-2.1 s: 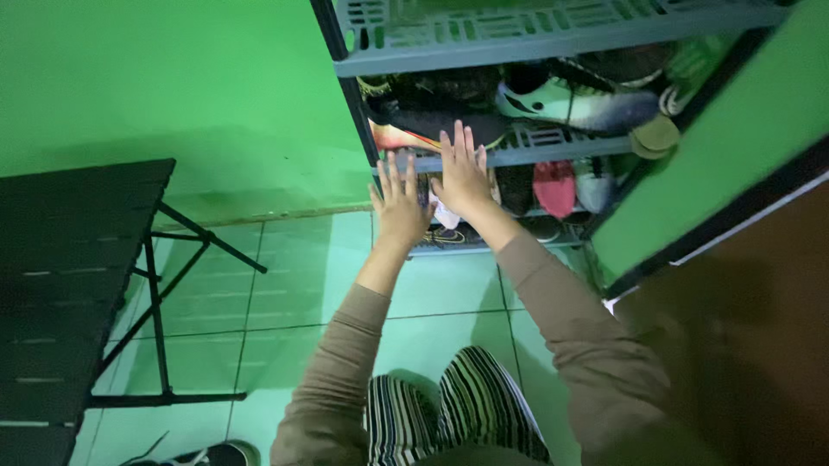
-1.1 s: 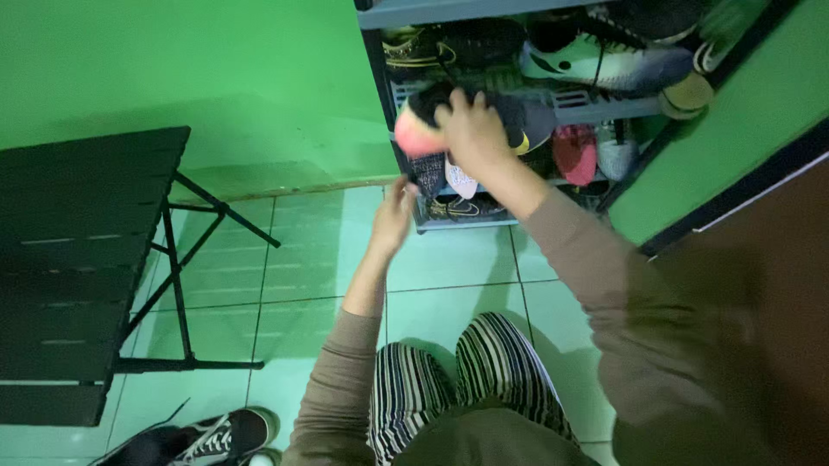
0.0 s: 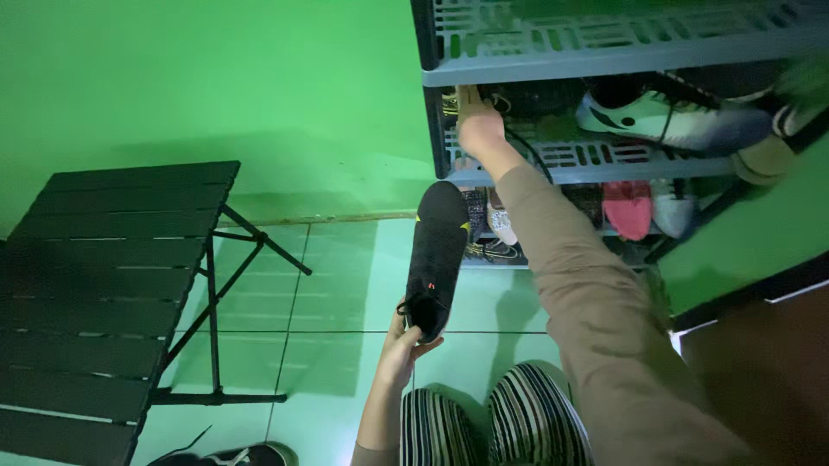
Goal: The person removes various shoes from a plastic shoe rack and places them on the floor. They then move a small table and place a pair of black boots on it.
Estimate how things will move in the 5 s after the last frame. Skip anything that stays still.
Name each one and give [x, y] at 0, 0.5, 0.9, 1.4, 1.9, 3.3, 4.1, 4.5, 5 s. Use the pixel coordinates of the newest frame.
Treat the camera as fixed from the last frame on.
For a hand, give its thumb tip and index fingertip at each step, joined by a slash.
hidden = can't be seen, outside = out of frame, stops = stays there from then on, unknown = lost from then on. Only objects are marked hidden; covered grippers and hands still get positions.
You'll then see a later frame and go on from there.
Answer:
black cleat with orange heel and yellow swoosh: [437, 259] [457, 266] [496, 277] [494, 293] [494, 295] [560, 175] [559, 168] [543, 166] [539, 167]
black cleat with lime-speckled heel: [508, 102] [507, 104] [499, 110] [514, 155] [510, 153] [502, 170] [497, 155] [492, 153] [487, 161]
left hand: [419, 331]/[412, 297] [435, 336]/[427, 297] [459, 346]/[453, 306] [464, 353]/[456, 318] [464, 355]/[452, 321] [527, 235]/[526, 230] [453, 203]/[490, 199] [451, 186]/[436, 201] [453, 200]/[442, 201]
right hand: [466, 120]/[463, 78] [471, 128]/[467, 113] [501, 119]/[487, 98] [514, 179]/[513, 164] [518, 180]/[508, 157] [513, 178]/[515, 180] [509, 191]/[510, 159] [480, 203]/[482, 165] [476, 197]/[480, 195]

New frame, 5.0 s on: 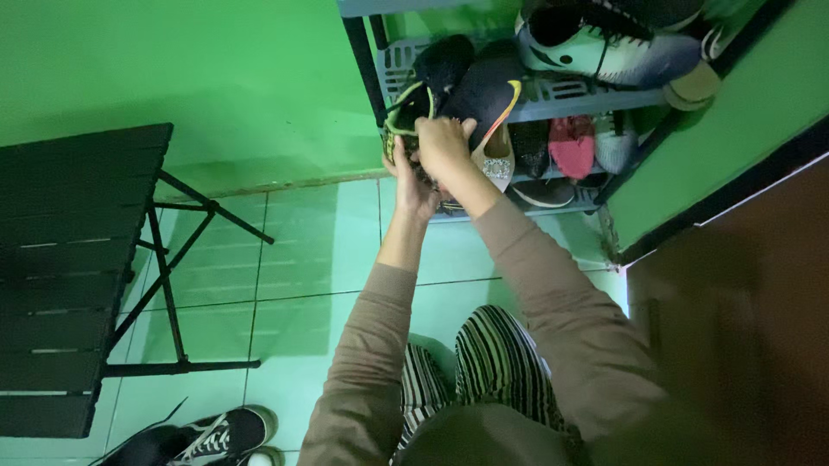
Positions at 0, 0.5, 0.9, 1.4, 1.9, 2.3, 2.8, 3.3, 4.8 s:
black cleat with orange heel and yellow swoosh: [479, 104] [444, 203] [276, 374] outside outside outside outside outside outside
black cleat with lime-speckled heel: [425, 98] [379, 240] [220, 438] outside outside outside outside outside outside
left hand: [394, 141]/[388, 146] [365, 247]/[373, 224] [274, 402]/[275, 376] outside outside outside outside outside [305, 413]/[249, 416]
right hand: [420, 139]/[424, 137] [396, 235]/[396, 225] [297, 381]/[293, 373] outside outside outside outside outside [317, 380]/[299, 334]

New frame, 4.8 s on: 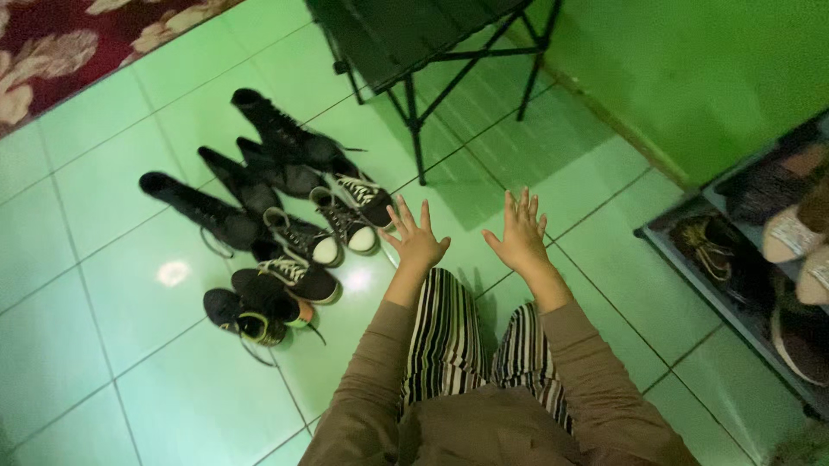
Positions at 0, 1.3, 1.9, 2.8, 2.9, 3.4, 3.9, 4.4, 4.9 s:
left hand: [449, 241]/[422, 200] [654, 324]/[687, 268] [708, 284]/[744, 227] [699, 293]/[732, 243] [701, 296]/[733, 244] [772, 304]/[809, 241] outside outside/[820, 263] [786, 311]/[769, 253]
right hand: [485, 234]/[512, 192] [706, 334]/[783, 329] outside outside outside outside outside outside outside

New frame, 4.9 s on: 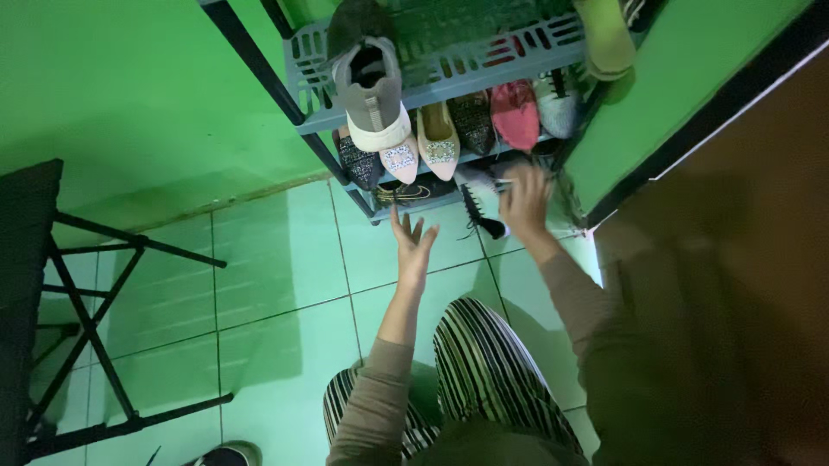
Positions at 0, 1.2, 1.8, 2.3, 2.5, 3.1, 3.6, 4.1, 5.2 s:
mint and blue cleat: [482, 202] [488, 190] [467, 258] [393, 385] [265, 436] outside outside outside outside
gray lace-up sneaker: [368, 78] [368, 78] [364, 68] [294, 228] [239, 306] outside outside outside outside
left hand: [435, 229]/[393, 207] [419, 203]/[377, 165] [387, 154]/[378, 125] [352, 320]/[339, 311] [316, 378]/[306, 350] outside outside outside outside
right hand: [506, 193]/[510, 176] [503, 227]/[503, 221] [514, 273]/[515, 253] [454, 291]/[456, 278] [365, 339]/[356, 332] outside outside outside outside

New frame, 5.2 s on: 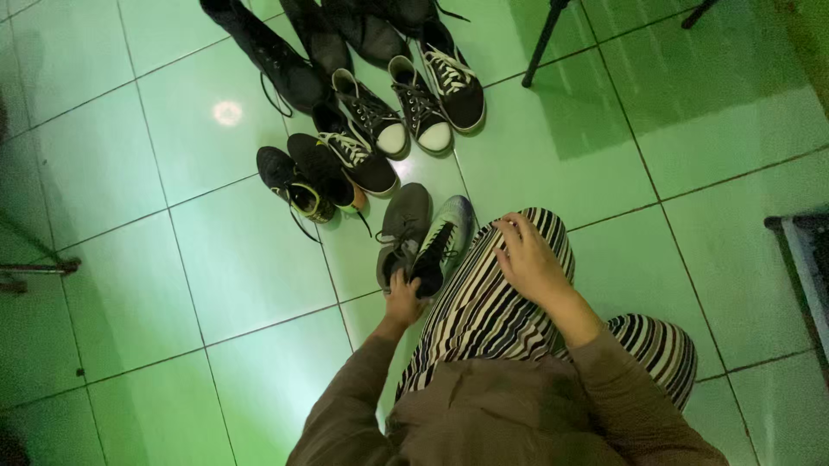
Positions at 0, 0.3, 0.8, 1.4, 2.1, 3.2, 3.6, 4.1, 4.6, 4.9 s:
mint and blue cleat: [443, 243] [459, 217] [463, 212] [465, 199] [456, 187] [450, 183] stops
gray lace-up sneaker: [404, 233] [423, 204] [429, 184] [424, 184] [415, 173] [419, 163] stops
left hand: [431, 306]/[420, 278] [441, 272]/[429, 253] [422, 210]/[401, 203] [443, 240]/[418, 204] [437, 221]/[409, 189] [603, 222]/[609, 162] [704, 278]/[753, 223] [796, 288]/outside outside outside
right hand: [495, 249]/[497, 223] [500, 254]/[503, 226] [508, 256]/[511, 230] [513, 253]/[517, 226] [532, 267]/[539, 239] [722, 298]/[788, 280] [808, 376]/outside [827, 337]/outside outside outside

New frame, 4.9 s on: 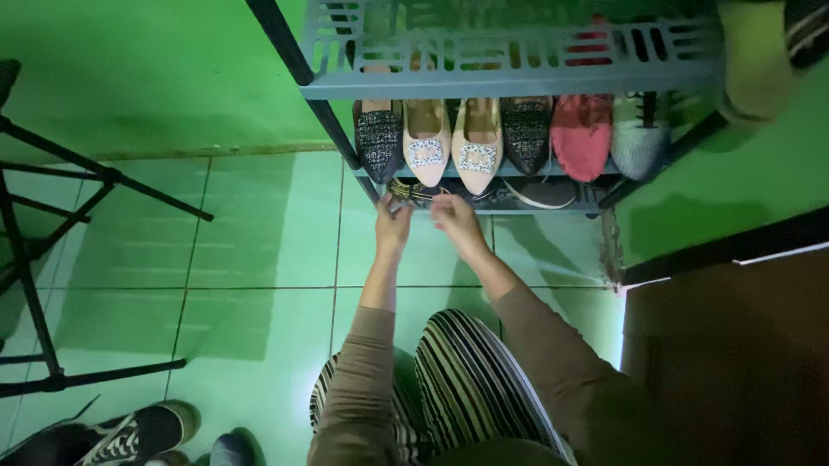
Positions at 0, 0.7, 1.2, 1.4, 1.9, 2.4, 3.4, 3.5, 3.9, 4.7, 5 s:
black tweed pointed mule: [377, 140] [375, 141] [364, 175] [351, 223] [226, 355] outside outside outside outside outside outside
cream slingback flat with jeweled buckle: [425, 141] [429, 142] [421, 162] [406, 200] [291, 292] outside outside outside outside outside outside
left hand: [410, 203]/[393, 194] [382, 173]/[383, 174] [371, 218]/[367, 218] [356, 263]/[351, 261] [266, 379]/[265, 370] outside outside outside outside outside outside
right hand: [438, 207]/[438, 197] [434, 174]/[429, 170] [435, 217]/[426, 210] [421, 258]/[413, 248] [334, 338]/[327, 331] outside outside outside outside outside outside

